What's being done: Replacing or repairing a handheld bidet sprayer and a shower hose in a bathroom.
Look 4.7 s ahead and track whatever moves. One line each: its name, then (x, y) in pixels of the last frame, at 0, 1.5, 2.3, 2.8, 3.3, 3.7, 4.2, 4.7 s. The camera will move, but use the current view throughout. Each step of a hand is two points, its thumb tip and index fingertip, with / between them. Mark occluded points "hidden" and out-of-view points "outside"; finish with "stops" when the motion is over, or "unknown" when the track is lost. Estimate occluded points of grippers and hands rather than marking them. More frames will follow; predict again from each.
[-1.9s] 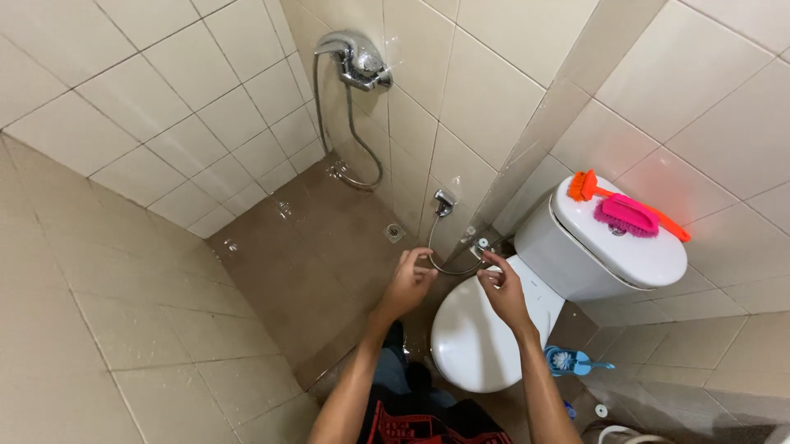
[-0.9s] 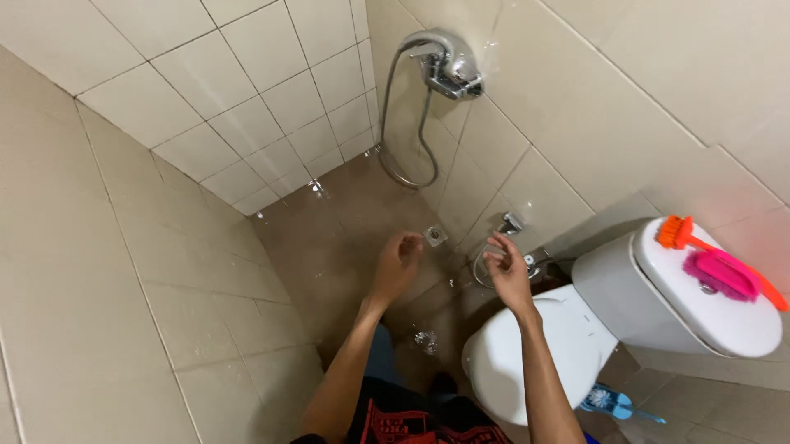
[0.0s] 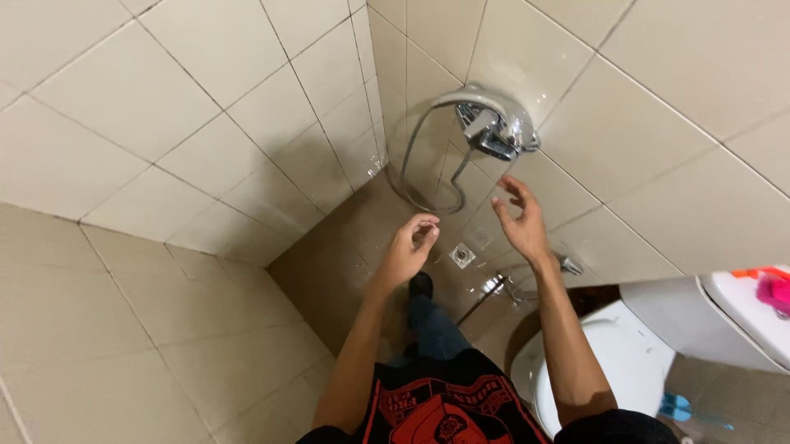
chrome handheld shower head: (490, 101) (475, 125) (474, 123) (474, 116) (481, 112) (481, 112) (483, 117) (491, 116)
left hand: (437, 232)/(437, 224) (432, 147)/(443, 128) (431, 146)/(446, 132) (430, 149)/(441, 135) (422, 161)/(427, 146) (422, 166)/(426, 159) (419, 163)/(428, 162) (430, 176)/(438, 174)
right hand: (495, 201)/(504, 177) (485, 157)/(505, 141) (478, 174)/(504, 155) (474, 172)/(498, 151) (466, 207)/(490, 210) (427, 170)/(436, 172) (428, 155)/(431, 164) (445, 160)/(443, 166)

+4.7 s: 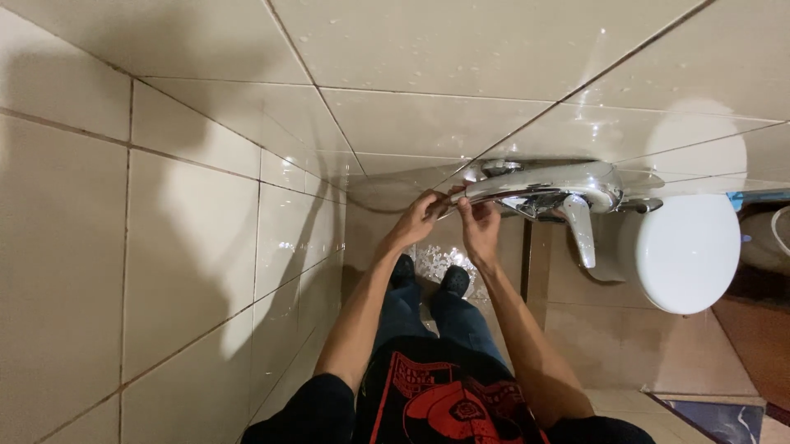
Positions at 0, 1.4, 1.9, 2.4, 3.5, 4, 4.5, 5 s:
chrome handheld shower head: (543, 180) (547, 185) (546, 183) (547, 182) (534, 174) (534, 178) (566, 196) (566, 196)
metal shower hose: (407, 210) (401, 213) (402, 209) (399, 209) (389, 205) (392, 201) (371, 206) (396, 213)
left hand: (440, 209)/(446, 199) (441, 205)/(448, 204) (443, 207)/(449, 207) (444, 210)/(448, 198) (434, 199)/(440, 199) (428, 206)/(435, 205) (422, 219)/(420, 206) (522, 333)/(530, 320)
right hand: (458, 201)/(454, 198) (504, 200)/(477, 182) (495, 198)/(475, 187) (495, 195)/(472, 184) (476, 190)/(460, 177) (465, 197)/(456, 197) (456, 239)/(467, 215) (545, 337)/(550, 310)

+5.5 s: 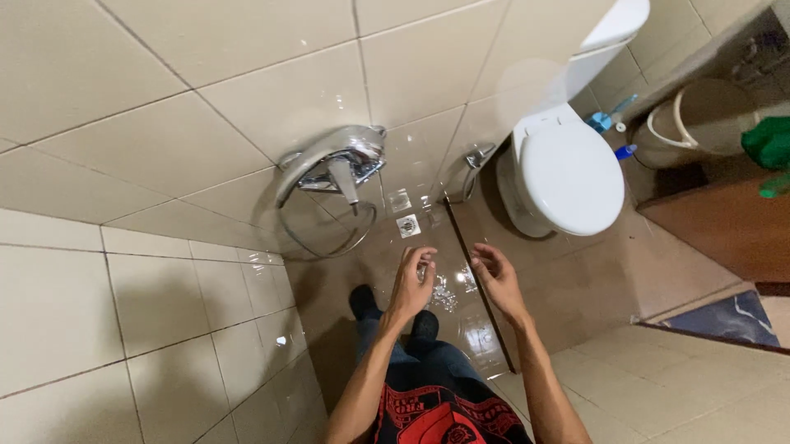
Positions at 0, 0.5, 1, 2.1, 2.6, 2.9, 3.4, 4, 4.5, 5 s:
left hand: (430, 263)/(432, 251) (473, 230)/(476, 215) (518, 193)/(521, 177) (616, 170)/(615, 151) (570, 163)/(568, 144) (573, 143)/(567, 124) (622, 112)/(611, 95) (595, 145)/(578, 133) (571, 179)/(548, 173) (645, 191)/(619, 191)
right hand: (472, 261)/(474, 246) (518, 231)/(520, 217) (561, 201)/(563, 191) (657, 174)/(650, 163) (620, 157)/(613, 144) (616, 134)/(607, 123) (654, 93)/(641, 84) (619, 115)/(603, 108) (585, 130)/(567, 123) (637, 142)/(612, 137)

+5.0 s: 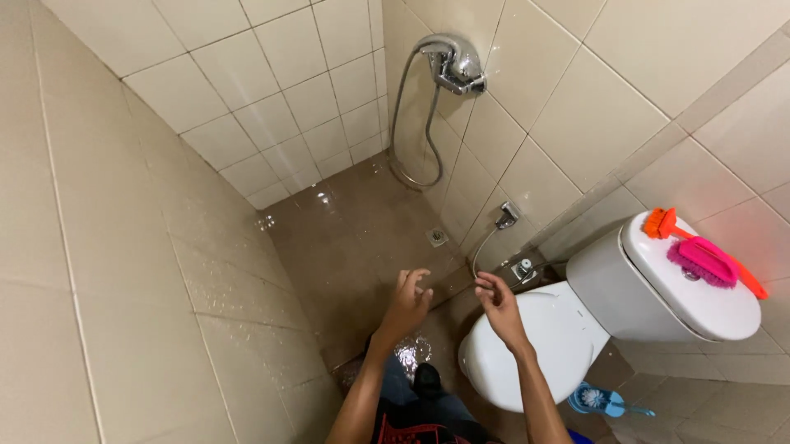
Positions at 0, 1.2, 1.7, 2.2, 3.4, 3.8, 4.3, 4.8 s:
left hand: (431, 289)/(428, 271) (441, 348)/(440, 327) (486, 301)/(484, 280) (525, 284)/(526, 264) (560, 246)/(558, 197) (564, 256)/(564, 205) (576, 262)/(581, 210) (565, 261)/(564, 212)
right hand: (477, 290)/(478, 274) (499, 348)/(500, 331) (538, 301)/(539, 286) (578, 296)/(588, 281) (584, 270)/(642, 250) (597, 276)/(658, 258) (608, 283)/(673, 266) (598, 279)/(657, 260)

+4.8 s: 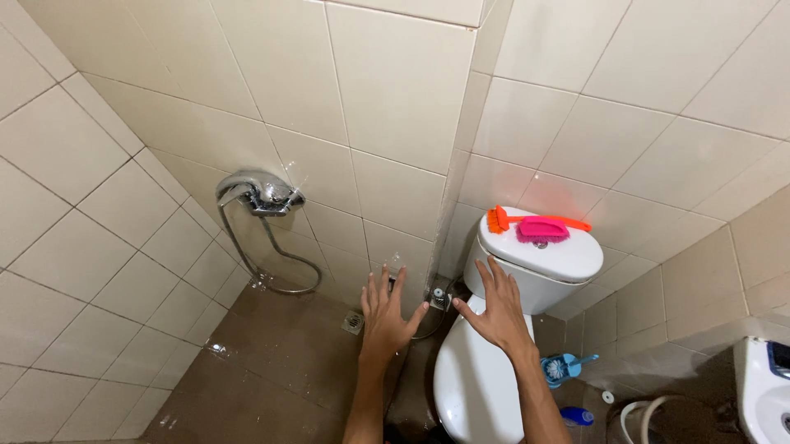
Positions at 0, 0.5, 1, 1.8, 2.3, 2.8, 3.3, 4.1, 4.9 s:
left hand: (426, 305)/(401, 268) (423, 305)/(398, 270) (427, 306)/(403, 271) (437, 311)/(413, 275) (442, 318)/(420, 281) stops
right hand: (455, 303)/(481, 260) (457, 300)/(479, 259) (461, 303)/(483, 264) (469, 311)/(494, 273) (474, 317)/(500, 281) stops

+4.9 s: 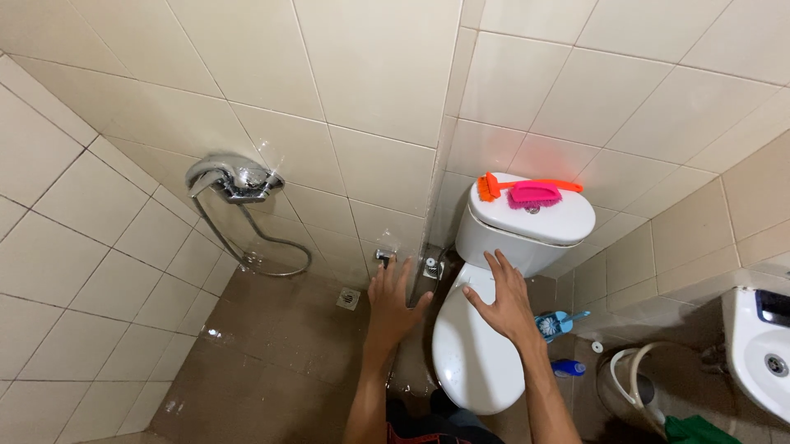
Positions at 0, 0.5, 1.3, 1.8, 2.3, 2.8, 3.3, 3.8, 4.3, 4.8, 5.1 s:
left hand: (431, 295)/(407, 258) (429, 297)/(405, 261) (428, 301)/(404, 265) (425, 312)/(403, 275) (430, 338)/(413, 296) (459, 348)/(444, 304) (484, 337)/(470, 295) (499, 319)/(481, 279) (475, 309)/(454, 271) (469, 301)/(448, 263) (466, 298)/(445, 261)
right hand: (465, 290)/(488, 254) (465, 292)/(489, 255) (464, 297)/(488, 259) (462, 307)/(486, 270) (464, 335)/(491, 301) (493, 352)/(525, 322) (519, 341)/(550, 311) (536, 321)/(563, 291) (513, 305)/(536, 270) (510, 298)/(531, 261) (507, 296)/(528, 257)

